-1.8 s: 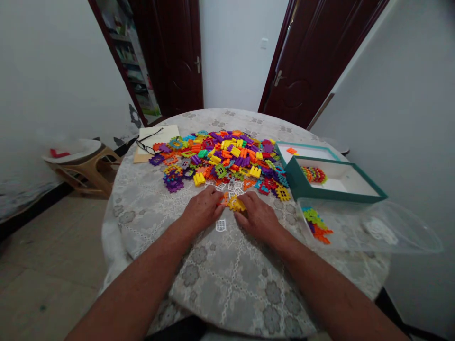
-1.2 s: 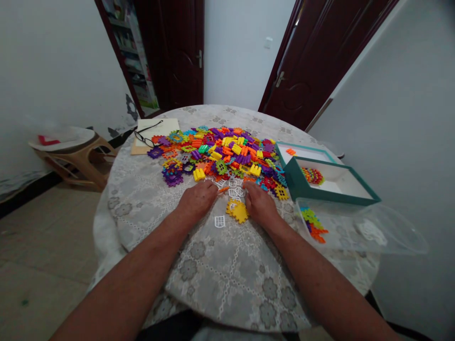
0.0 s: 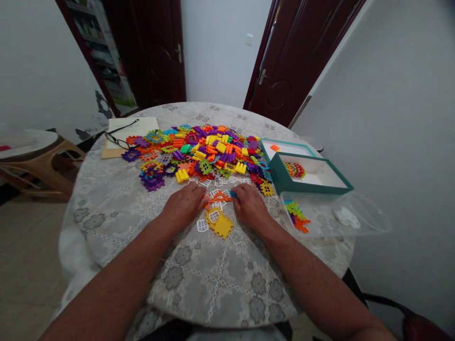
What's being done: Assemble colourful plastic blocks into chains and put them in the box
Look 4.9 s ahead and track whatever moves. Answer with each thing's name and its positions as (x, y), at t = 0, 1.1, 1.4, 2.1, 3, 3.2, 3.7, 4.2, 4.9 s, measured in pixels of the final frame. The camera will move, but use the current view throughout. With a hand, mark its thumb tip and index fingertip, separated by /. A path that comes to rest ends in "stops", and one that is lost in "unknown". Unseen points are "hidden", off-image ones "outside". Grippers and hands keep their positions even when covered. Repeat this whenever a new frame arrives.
orange flat plastic pieces: (218, 198) (218, 199) (219, 199) (214, 195) (214, 194) (212, 191) (217, 201) (240, 192) (312, 209)
blue flat plastic piece: (233, 194) (240, 187) (235, 187) (221, 204) (222, 199) (223, 198) (219, 205) (244, 197) (316, 213)
left hand: (206, 200)/(204, 197) (208, 201)/(209, 199) (207, 196)/(210, 196) (206, 194)/(208, 194) (206, 195)/(209, 193) (203, 192)/(208, 188) (212, 200)/(221, 198) (208, 197)/(208, 195) (211, 234)/(218, 209)
right hand: (235, 199)/(230, 192) (239, 190)/(237, 185) (238, 190)/(234, 186) (224, 207)/(219, 203) (224, 203)/(218, 193) (226, 203)/(221, 199) (223, 207)/(219, 198) (247, 201)/(243, 193) (316, 214)/(314, 209)

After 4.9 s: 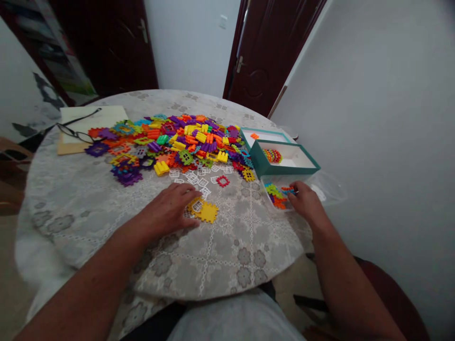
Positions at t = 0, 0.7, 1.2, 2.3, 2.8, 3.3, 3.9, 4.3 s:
yellow square tiles stack: (206, 211) (207, 212) (194, 196) (197, 196) stops
red square frame tile: (223, 181) (223, 181) (223, 181) (216, 179) (209, 185) (200, 192) (205, 194) (205, 196)
yellow lattice tile: (248, 174) (248, 174) (248, 174) (248, 174) (248, 174) (248, 174) (237, 169) (231, 166)
left hand: (196, 222)/(201, 198) (195, 209)/(204, 194) (189, 199)/(203, 186) (190, 198)/(195, 193) (190, 198)/(195, 188) (191, 197)/(196, 191) (193, 196)/(196, 194) (193, 198)/(197, 196)
right hand: (290, 193)/(288, 189) (216, 221)/(216, 207) (204, 198)/(199, 191) (219, 184)/(222, 183) (216, 183)/(213, 188) (205, 192)/(201, 194) (236, 176)/(235, 170) (231, 181)/(226, 176)

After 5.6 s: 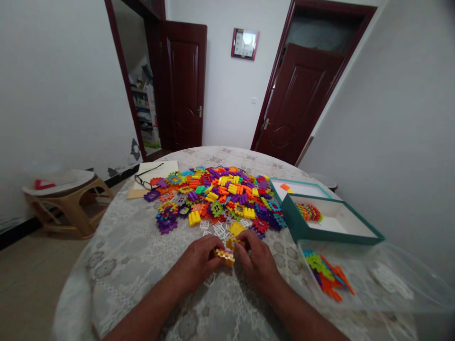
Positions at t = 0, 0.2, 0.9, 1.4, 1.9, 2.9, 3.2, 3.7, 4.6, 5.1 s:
red lattice tile: (260, 225) (260, 225) (260, 225) (261, 226) (259, 231) (227, 250) (228, 249) (231, 248) hidden hidden
purple lattice tile: (257, 233) (257, 233) (257, 233) (257, 233) (257, 233) (257, 233) (257, 233) (256, 235) (234, 245) (230, 246)
left hand: (220, 261)/(225, 257) (220, 261)/(224, 258) (221, 258)/(226, 253) (223, 259)/(224, 254) (224, 261)/(227, 255) (219, 261)/(228, 242) (220, 261)/(230, 240) (222, 262)/(229, 247) (223, 263)/(231, 247) (221, 262)/(230, 242)
right hand: (239, 245)/(237, 244) (235, 251)/(235, 251) (239, 258)/(226, 251) (261, 234)/(260, 223) (260, 235)/(259, 232) (235, 252)/(227, 253) (232, 250)/(225, 252) (253, 241)/(258, 237) (243, 245)/(239, 249) (241, 244)/(234, 240)

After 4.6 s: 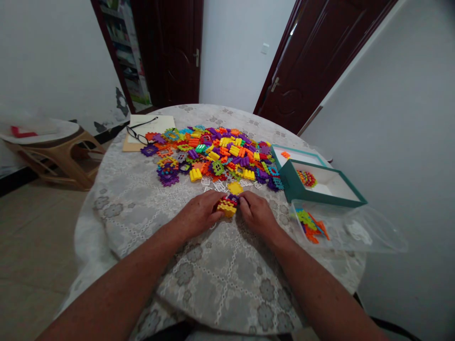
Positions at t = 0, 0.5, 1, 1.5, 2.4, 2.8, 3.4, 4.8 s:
yellow square tiles stack: (227, 207) (228, 207) (227, 207) (228, 206) (227, 206) (226, 206) (301, 167) (317, 182)
yellow square tile: (235, 189) (235, 189) (242, 191) (231, 195) (228, 200) hidden hidden hidden
left hand: (222, 212)/(230, 201) (220, 211)/(229, 197) (221, 212)/(229, 195) (220, 212)/(228, 196) (220, 212)/(226, 191) (219, 210)/(228, 190) (225, 211)/(230, 196) (216, 200)/(220, 195)
right hand: (241, 199)/(237, 203) (240, 198)/(232, 195) (244, 197)/(243, 198) (240, 199)/(239, 202) (230, 213)/(228, 198) (226, 215)/(225, 203) (295, 173)/(299, 167) unknown

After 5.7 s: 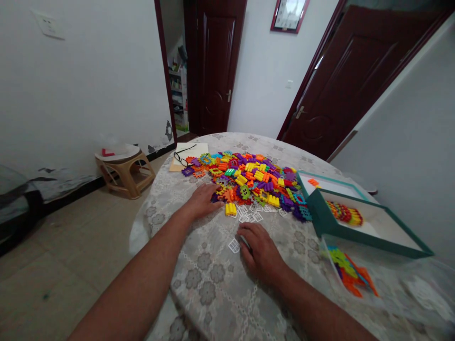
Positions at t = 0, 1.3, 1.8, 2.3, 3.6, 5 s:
yellow ridged block: (230, 209) (230, 209) (230, 209) (230, 209) (263, 228) hidden
orange square tile: hidden (256, 212) (265, 212) (269, 208) (285, 227) (285, 227)
left hand: (222, 203)/(222, 188) (237, 223)/(240, 207) (246, 226)/(249, 209) (236, 226)/(243, 209) (234, 223)/(235, 221) (229, 222)/(231, 217)
right hand: (244, 243)/(236, 234) (260, 224)/(257, 213) (265, 219)/(264, 204) (270, 217)/(270, 205) (260, 233)/(255, 222) (278, 199)/(282, 194)

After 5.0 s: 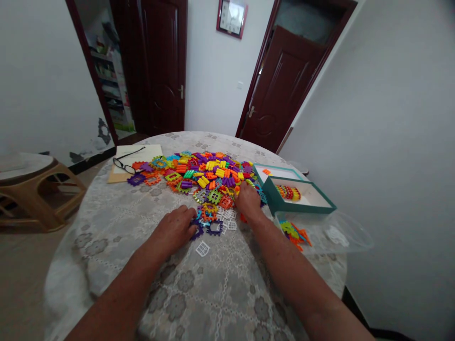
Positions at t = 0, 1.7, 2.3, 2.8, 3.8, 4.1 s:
purple square tile: hidden (189, 227) (197, 225) (200, 220) stops
dark purple frame tile: (215, 227) (215, 227) (221, 216) (215, 217) (224, 217) (226, 216)
left hand: (193, 227)/(195, 221) (192, 234)/(192, 219) (193, 226)/(198, 221) (194, 222)/(197, 221) (203, 227)/(204, 223) (202, 228)/(205, 223)
right hand: (239, 193)/(242, 188) (262, 172)/(262, 171) (222, 220)/(218, 215) (220, 222)/(219, 222) (210, 232)/(208, 229) (229, 225)/(226, 217)

